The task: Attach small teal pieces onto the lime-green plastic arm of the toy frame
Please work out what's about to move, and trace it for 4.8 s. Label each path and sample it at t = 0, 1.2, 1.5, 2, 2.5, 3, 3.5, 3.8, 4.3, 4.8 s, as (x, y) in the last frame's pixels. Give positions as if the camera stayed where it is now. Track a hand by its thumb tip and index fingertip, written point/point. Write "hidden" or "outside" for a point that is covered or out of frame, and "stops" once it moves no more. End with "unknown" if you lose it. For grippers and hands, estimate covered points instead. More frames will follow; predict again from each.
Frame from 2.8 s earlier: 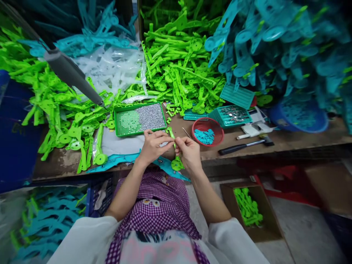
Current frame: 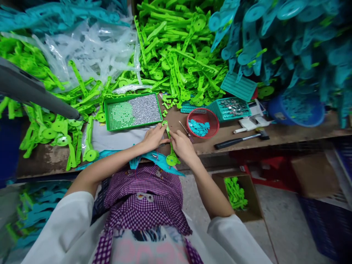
left hand: (169, 140)/(166, 125) (167, 141)/(170, 134) (167, 143)/(171, 137) (167, 144)/(169, 139) (168, 146)/(169, 145) (167, 146)/(167, 144) (166, 148)/(168, 145) (167, 148)/(168, 145) (168, 145)/(169, 146) (146, 130)/(148, 118)
right hand: (171, 137)/(168, 133) (171, 129)/(168, 130) (171, 131)/(169, 132) (171, 134)/(171, 136) (172, 137)/(171, 137) (171, 139)/(170, 137) (170, 139)/(170, 138) (171, 142)/(169, 141) (173, 142)/(172, 135) (168, 144)/(169, 138)

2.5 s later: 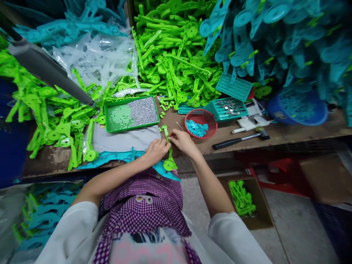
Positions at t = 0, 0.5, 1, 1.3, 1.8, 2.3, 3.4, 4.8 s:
lime-green plastic arm: (169, 149) (168, 149) (168, 149) (168, 149) (168, 148) (169, 146) (171, 142) (171, 132)
long teal toy frame: (132, 155) (132, 155) (132, 155) (132, 155) (132, 155) (132, 155) (132, 153) (133, 148)
left hand: (165, 146)/(166, 146) (164, 147)/(165, 145) (164, 149)/(165, 146) (164, 149)/(166, 146) (165, 146)/(166, 146) (144, 131)/(146, 120) (171, 144)/(169, 145) (169, 139)/(172, 136)
right hand: (169, 138)/(168, 138) (168, 140)/(168, 138) (167, 139)/(167, 139) (168, 142)/(166, 142) (170, 142)/(169, 136) (165, 145)/(166, 138) (175, 160)/(178, 161) (172, 124)/(171, 122)

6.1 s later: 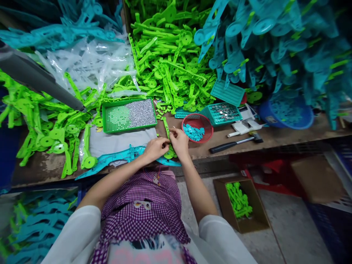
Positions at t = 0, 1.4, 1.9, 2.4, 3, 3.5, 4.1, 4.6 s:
right hand: (171, 133)/(168, 130) (173, 142)/(171, 140) (173, 139)/(171, 140) (171, 140)/(171, 141) (172, 140)/(171, 141) (173, 140)/(172, 142) stops

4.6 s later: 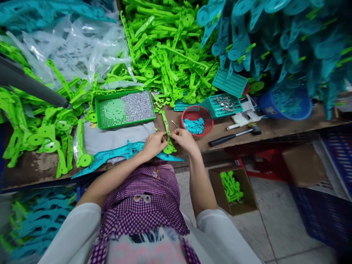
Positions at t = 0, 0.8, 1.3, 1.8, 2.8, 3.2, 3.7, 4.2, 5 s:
left hand: (163, 140)/(168, 133) (168, 140)/(168, 140) (168, 140)/(169, 137) (166, 137)/(169, 133) (168, 135)/(169, 135) (168, 156)/(167, 151) (166, 154)/(166, 147) (165, 152)/(168, 139) (166, 152)/(168, 143)
right hand: (171, 135)/(172, 139) (173, 142)/(167, 135) (173, 140)/(168, 134) (171, 135)/(170, 136) (170, 134)/(170, 136) (172, 137)/(172, 138) stops

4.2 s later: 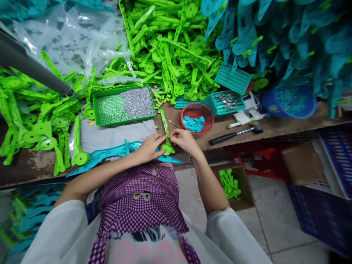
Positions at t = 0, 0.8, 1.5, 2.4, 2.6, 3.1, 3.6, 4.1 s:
left hand: (165, 150)/(168, 137) (166, 150)/(168, 141) stops

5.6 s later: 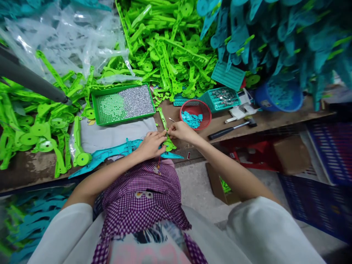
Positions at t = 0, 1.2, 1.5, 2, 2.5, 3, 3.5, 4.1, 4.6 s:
right hand: (168, 132)/(168, 135) (167, 119)/(167, 120) (166, 121)/(164, 122) (166, 121)/(164, 122) (167, 120)/(165, 120) (168, 124)/(164, 123) (175, 133)/(169, 128) (167, 128)/(163, 126) (173, 127)/(165, 123)

